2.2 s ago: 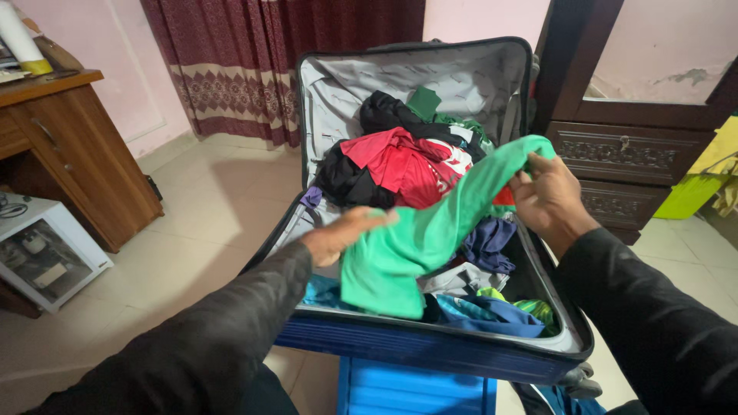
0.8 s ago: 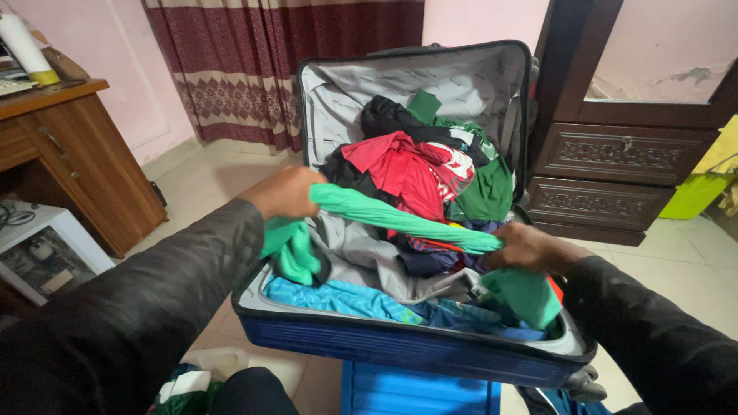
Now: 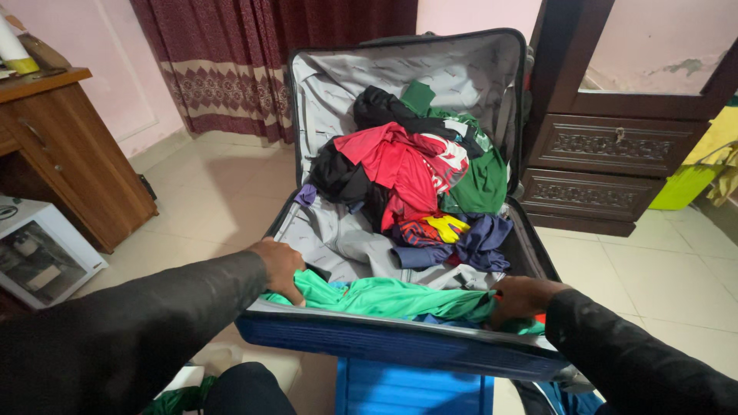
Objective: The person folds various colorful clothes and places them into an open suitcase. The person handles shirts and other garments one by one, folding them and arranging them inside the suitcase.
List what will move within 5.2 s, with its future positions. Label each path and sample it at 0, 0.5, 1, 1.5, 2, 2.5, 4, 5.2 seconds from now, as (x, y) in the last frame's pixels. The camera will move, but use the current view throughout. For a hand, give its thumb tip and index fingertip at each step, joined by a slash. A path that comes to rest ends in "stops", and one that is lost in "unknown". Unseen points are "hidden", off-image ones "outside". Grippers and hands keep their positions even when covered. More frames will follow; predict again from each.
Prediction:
light green shirt with red patch: (392, 300) (408, 303) stops
navy and red patterned jersey: (455, 239) (455, 239) (443, 223) (458, 193) (414, 231) (452, 232) (387, 254) (399, 282)
left hand: (296, 308)/(301, 275) (371, 296)/(357, 268) (420, 270)/(395, 226) (444, 257)/(439, 241) (403, 181)/(422, 186) (399, 175)/(401, 184) (348, 202)/(386, 211) (399, 275)/(397, 261)
right hand: (490, 326)/(493, 308) (463, 261)/(468, 269) (467, 172)/(460, 160) (516, 97)/(511, 72) (421, 257)/(424, 246) (468, 182)/(448, 189) (424, 249)/(425, 257) (441, 244)/(437, 233)

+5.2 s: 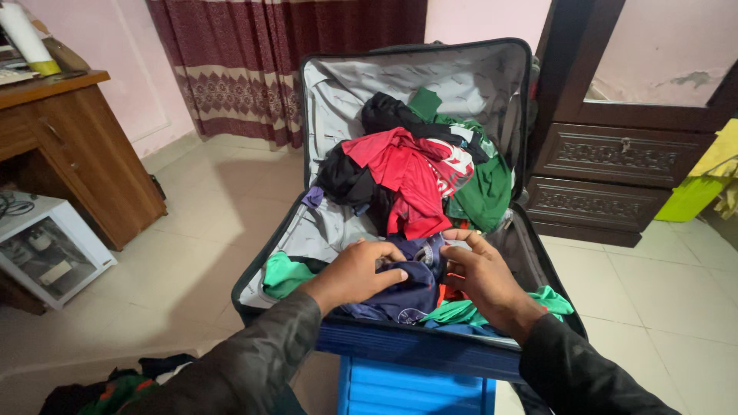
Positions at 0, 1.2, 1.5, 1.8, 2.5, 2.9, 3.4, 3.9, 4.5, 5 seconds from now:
navy and red patterned jersey: (404, 282) (401, 285) (405, 293) (413, 286) (420, 215) (398, 192) (387, 212) (381, 192) (413, 199) (410, 295)
left hand: (404, 278)/(402, 265) (378, 265)/(371, 259) (392, 287)/(348, 288) (390, 280)/(372, 281) (419, 148)/(403, 119) (385, 164)/(393, 162) (277, 104)/(312, 93) (268, 136)/(287, 129) (317, 113)/(345, 107) (329, 247)/(332, 253)
right hand: (446, 248)/(442, 238) (444, 266)/(432, 246) (439, 265)/(433, 281) (436, 262)/(434, 269) (422, 187)/(421, 170) (450, 117)/(426, 107) (467, 227)/(438, 245) (450, 254)/(428, 248) (482, 212)/(458, 221) (456, 297)/(459, 255)

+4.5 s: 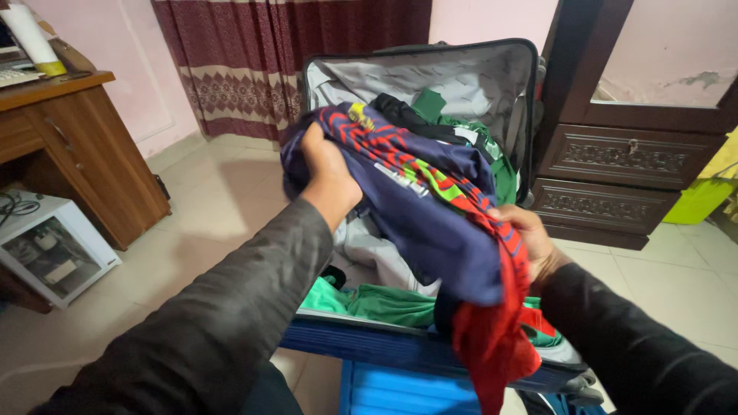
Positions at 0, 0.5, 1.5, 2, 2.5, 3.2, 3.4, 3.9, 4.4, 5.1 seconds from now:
navy and red patterned jersey: (421, 202) (417, 298) (416, 303) (415, 302) (416, 310) stops
grey suitcase divider flap: (381, 259) (381, 259) (381, 259) (381, 259) (381, 259) (423, 261) (449, 242) (426, 258) (418, 268) (418, 268)
left hand: (324, 115)/(352, 109) (334, 249)/(337, 255) (302, 314)/(349, 256) (302, 315)/(307, 288) (390, 281)/(381, 272) (390, 246)/(394, 252) (398, 217)/(402, 219) (367, 289)/(355, 270) (372, 295)/(365, 282) (366, 309)/(355, 290)
right hand: (490, 216)/(466, 224) (463, 301)/(465, 258) (506, 332)/(495, 276) (506, 338)/(500, 315) (443, 280)/(449, 268) (438, 306)/(454, 316) (442, 306)/(452, 310) (479, 285)/(496, 278) (459, 297)/(467, 296) (462, 302)/(460, 298)

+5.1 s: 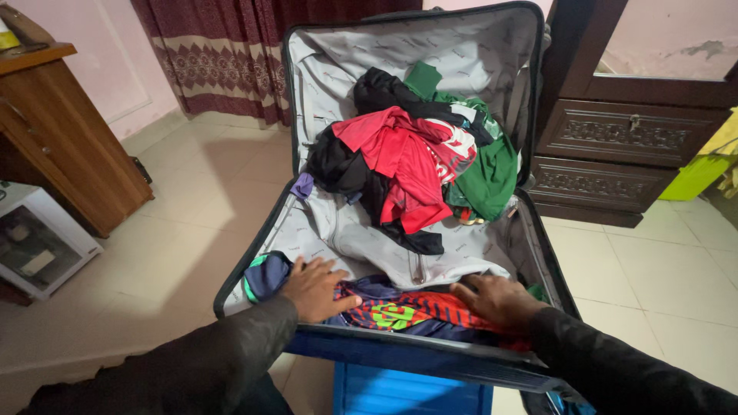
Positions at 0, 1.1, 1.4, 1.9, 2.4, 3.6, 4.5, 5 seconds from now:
red jersey with white lettering: (406, 159) (406, 159) (406, 159) (416, 168) (411, 189) (408, 231) (401, 304) (402, 304)
left hand: (357, 305)/(345, 283) (391, 251)/(382, 221) (395, 241)/(386, 215) (394, 185)/(411, 202) (421, 191)/(426, 201) (260, 157)/(276, 149) (307, 245)/(297, 244) (315, 259)/(302, 220)
right hand: (459, 295)/(457, 289) (425, 214)/(424, 196) (418, 209)/(414, 203) (438, 181)/(434, 171) (476, 195)/(448, 216) (522, 261)/(490, 245) (520, 312)/(506, 297) (500, 300)/(507, 294)

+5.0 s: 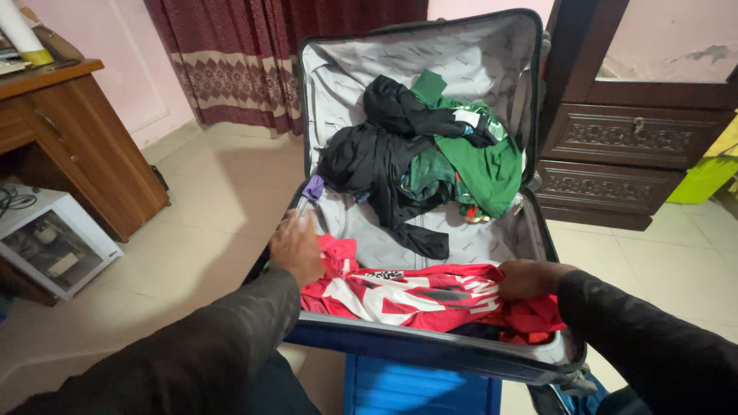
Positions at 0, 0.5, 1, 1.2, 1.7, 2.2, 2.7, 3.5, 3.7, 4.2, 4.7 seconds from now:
red jersey with white lettering: (409, 294) (413, 294) (406, 290) (403, 292) (392, 293) (402, 290) stops
grey suitcase divider flap: (398, 254) (398, 254) (398, 254) (398, 254) (398, 254) (398, 254) (419, 210) (403, 218) (400, 214) (399, 221) (402, 230)
left hand: (325, 256)/(313, 219) (367, 307)/(360, 274) (373, 342)/(367, 321) (377, 341)/(367, 329) (375, 342)/(364, 330) (373, 341)/(365, 331) (373, 342)/(366, 330) (377, 340)/(370, 331) (382, 319)/(375, 308) (375, 243)/(370, 221) (361, 242)/(355, 224)
right hand: (505, 296)/(512, 291) (492, 286)/(485, 267) (479, 293)/(476, 270) (466, 304)/(464, 294) (467, 282)/(462, 275) (470, 246)/(471, 244) (478, 186)/(469, 183) (441, 236)/(439, 225) (418, 249)/(410, 215) (440, 246)/(439, 218) (468, 259)/(466, 258)

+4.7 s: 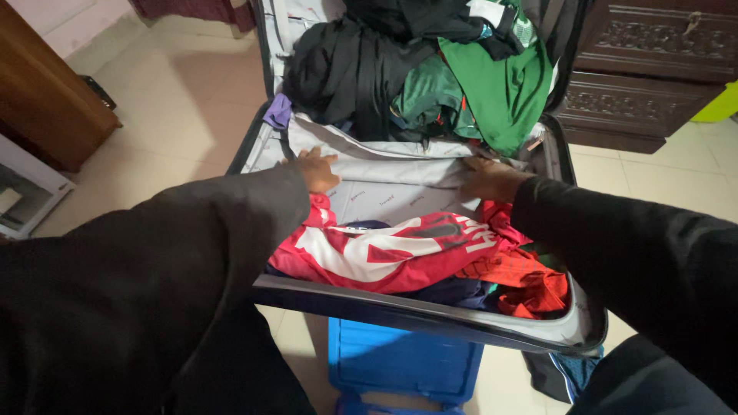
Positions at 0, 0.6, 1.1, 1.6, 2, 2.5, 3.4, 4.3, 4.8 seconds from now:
dark green jersey with red trim: (484, 90) (484, 90) (484, 90) (473, 74) (501, 81) (484, 124) (502, 289) (360, 173) (372, 190)
grey suitcase divider flap: (392, 164) (399, 160) (407, 153) hidden hidden hidden hidden hidden hidden
left hand: (341, 180)/(334, 155) (345, 164)/(338, 149) (344, 160)/(341, 159) (385, 173)/(388, 173) (415, 175)/(413, 167) (448, 106)/(456, 102) (400, 93)/(417, 106) outside (284, 155)/(270, 159)
right hand: (467, 197)/(466, 194) (478, 173)/(484, 163) (486, 129)/(492, 134) (486, 107)/(485, 97) (553, 49)/(546, 41) (548, 77)/(514, 103) (464, 161)/(462, 182) (457, 249)/(397, 244) (497, 196)/(496, 163)

